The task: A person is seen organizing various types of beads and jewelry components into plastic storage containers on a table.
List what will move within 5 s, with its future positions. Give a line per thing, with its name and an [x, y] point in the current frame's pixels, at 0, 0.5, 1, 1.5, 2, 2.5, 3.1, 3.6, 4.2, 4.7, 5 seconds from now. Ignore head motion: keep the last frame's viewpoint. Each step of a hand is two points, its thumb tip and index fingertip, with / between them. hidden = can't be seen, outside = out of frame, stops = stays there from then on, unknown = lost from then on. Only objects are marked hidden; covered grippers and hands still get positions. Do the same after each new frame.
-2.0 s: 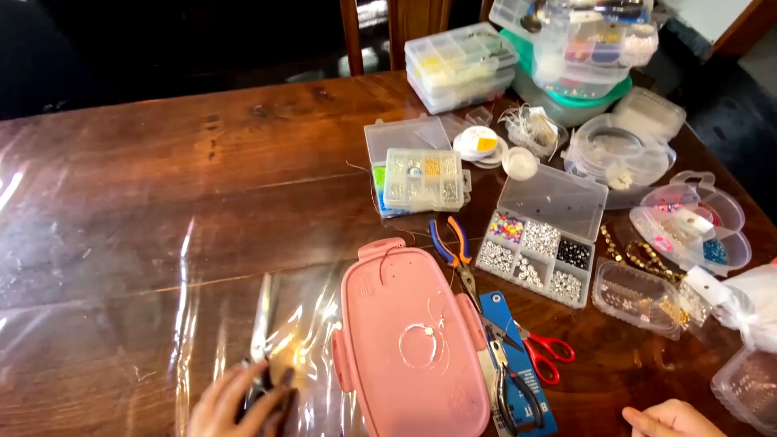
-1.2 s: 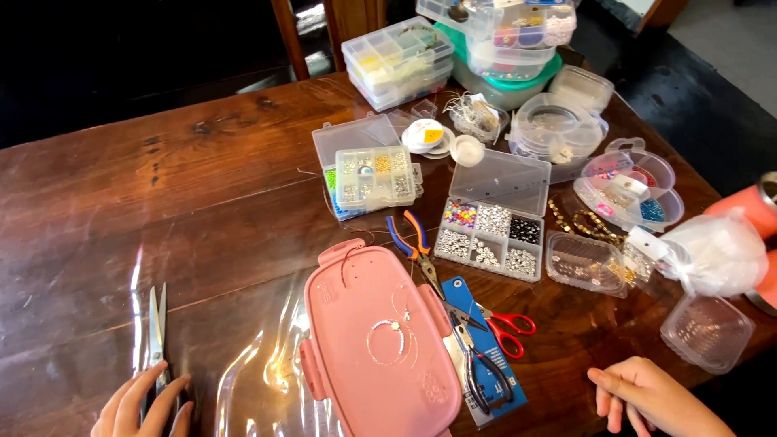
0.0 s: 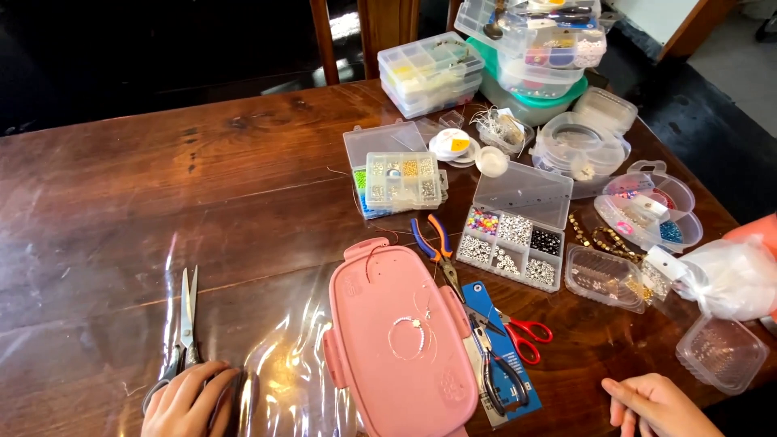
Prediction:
pink plastic lid: [401, 340] [401, 340] [401, 340] [403, 345] [401, 338] [400, 340] [394, 340] [394, 340] [396, 346] [398, 350] [385, 352]
red beaded bracelet: [375, 259] [375, 259] [375, 259] [375, 259] [375, 259] [379, 253] [371, 255] [372, 254] [380, 300] [359, 310] [359, 310]
left hand: [225, 385]/[235, 371] [230, 380]/[238, 374] [298, 369]/[310, 351] [331, 322]/[351, 299] [360, 233]/[370, 232] [382, 234]/[376, 233] [376, 239]/[362, 236] [372, 235]/[366, 231] [356, 292]/[352, 292] [349, 270]/[351, 265] [315, 298]/[311, 296]
right hand: [603, 378]/[615, 423] [602, 379]/[613, 422] [562, 391]/[553, 394] outside/[461, 419] [461, 431]/[458, 410] [460, 433]/[456, 412] [461, 427]/[457, 411] [460, 433]/[457, 412] [461, 430]/[460, 413] outside/[453, 425] outside/[447, 409]

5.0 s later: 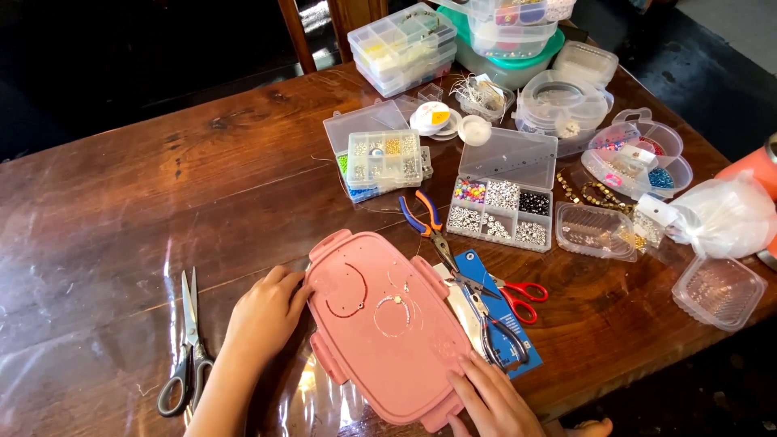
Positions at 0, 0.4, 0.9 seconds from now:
black pliers on blue card: [490, 317] [486, 313] [506, 308]
left hand: [308, 284]/[306, 283] [314, 262]/[329, 237] [316, 296]/[308, 262]
right hand: [451, 414]/[449, 374] [475, 379]/[488, 331] [520, 357]/[527, 333]

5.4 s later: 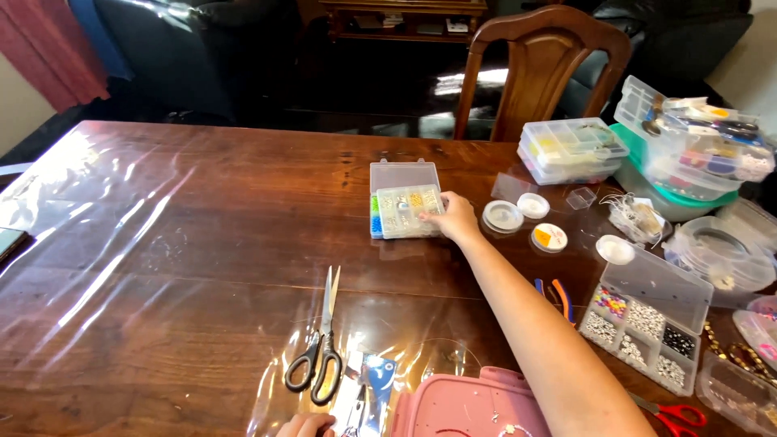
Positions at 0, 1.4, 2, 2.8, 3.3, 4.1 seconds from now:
pink plastic lid: [471, 410] [471, 410] [471, 410] [471, 410] [471, 410] [496, 420]
small clear box of metal findings: [410, 210] [350, 293] [328, 292] [267, 248] [275, 232] [277, 233]
white spool of beading wire: [501, 217] [415, 277] [455, 258] [453, 262] [385, 260] [375, 258]
left hand: [329, 427]/[334, 422] [320, 275]/[323, 254] [299, 274]/[301, 251] [262, 254]/[216, 250] [275, 267]/[245, 242] [307, 312]/[295, 300]
right hand: [418, 216]/[433, 200] [410, 294]/[406, 264] [445, 253]/[451, 267] [448, 283]/[445, 248] [379, 278]/[382, 247] [531, 357]/[519, 349]

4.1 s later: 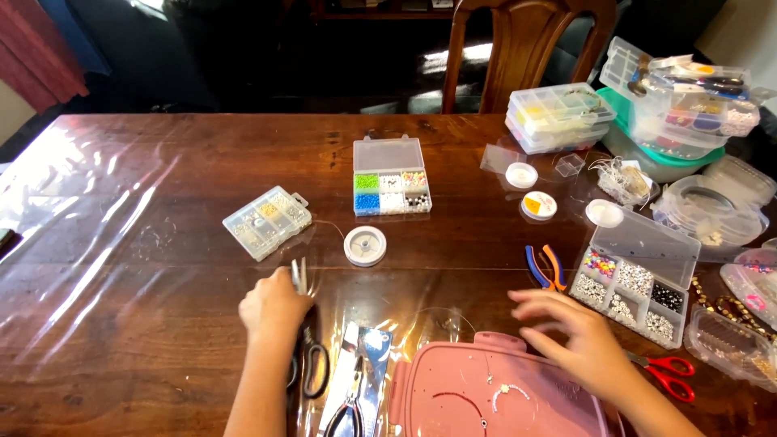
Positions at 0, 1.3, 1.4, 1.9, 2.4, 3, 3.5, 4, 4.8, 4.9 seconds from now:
large black-handled scissors: [303, 333] [271, 368] [303, 330] stops
left hand: [303, 301]/[290, 291] [276, 292]/[276, 278] [301, 291]/[303, 280] [319, 279]/[323, 289] [323, 272]/[320, 281] [305, 302]/[319, 308] [304, 296]/[311, 302] [319, 300]/[310, 308] [422, 401]/[420, 396] [438, 412]/[429, 407]
right hand: [527, 331]/[516, 324] [643, 391]/[625, 390] [640, 391]/[624, 391] [650, 410]/[636, 407] [629, 380]/[617, 370] [643, 389]/[629, 384] [655, 357]/[645, 341] [658, 341]/[650, 327] [653, 341]/[644, 334] [652, 341]/[644, 335]

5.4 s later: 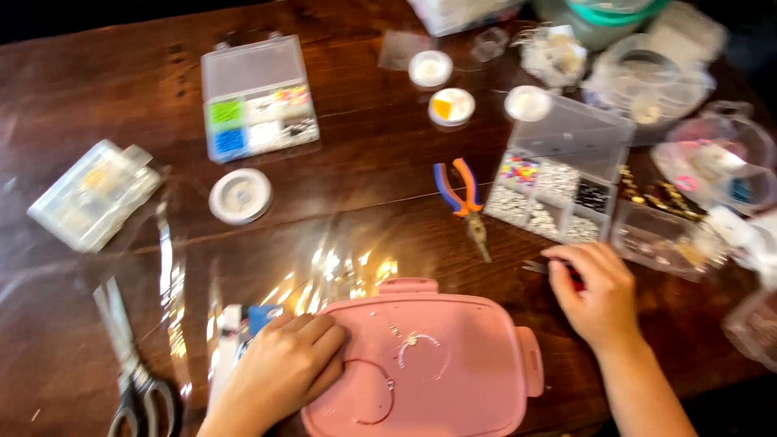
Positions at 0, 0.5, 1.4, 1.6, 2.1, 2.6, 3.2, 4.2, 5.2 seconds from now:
pink plastic lid: [415, 364] [415, 364] [415, 364] [415, 364] [413, 370] [424, 369] [411, 364] [404, 363] [394, 359]
left hand: [344, 352]/[329, 352] [340, 339]/[337, 341] [335, 347]/[339, 338] [318, 353]/[345, 334] [322, 353]/[343, 334] [317, 356]/[322, 351] [319, 385]/[321, 372] [300, 286]/[314, 286] [316, 284]/[307, 282]
right hand: [557, 258]/[547, 257] [539, 266]/[531, 266] [533, 274]/[518, 267] [543, 282]/[511, 269] [510, 298]/[498, 272] [505, 322]/[495, 304] [486, 302]/[473, 285] [431, 321]/[439, 321] [440, 330]/[448, 331]

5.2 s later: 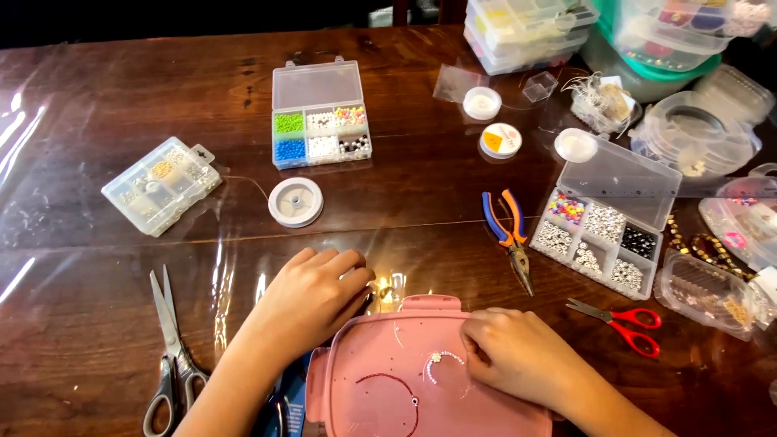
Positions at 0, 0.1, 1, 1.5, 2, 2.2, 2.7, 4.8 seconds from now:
pink plastic lid: [425, 379] [425, 378] [430, 312] stops
left hand: [366, 290]/[358, 287] [368, 292]/[362, 289] [399, 330]/[412, 333] unknown
right hand: [477, 354]/[486, 356] [478, 359]/[484, 356] [447, 341]/[447, 343] [451, 321]/[429, 307] [450, 331]/[429, 319] [454, 330]/[449, 337] [450, 331]/[449, 335] [552, 13]/[550, 20]

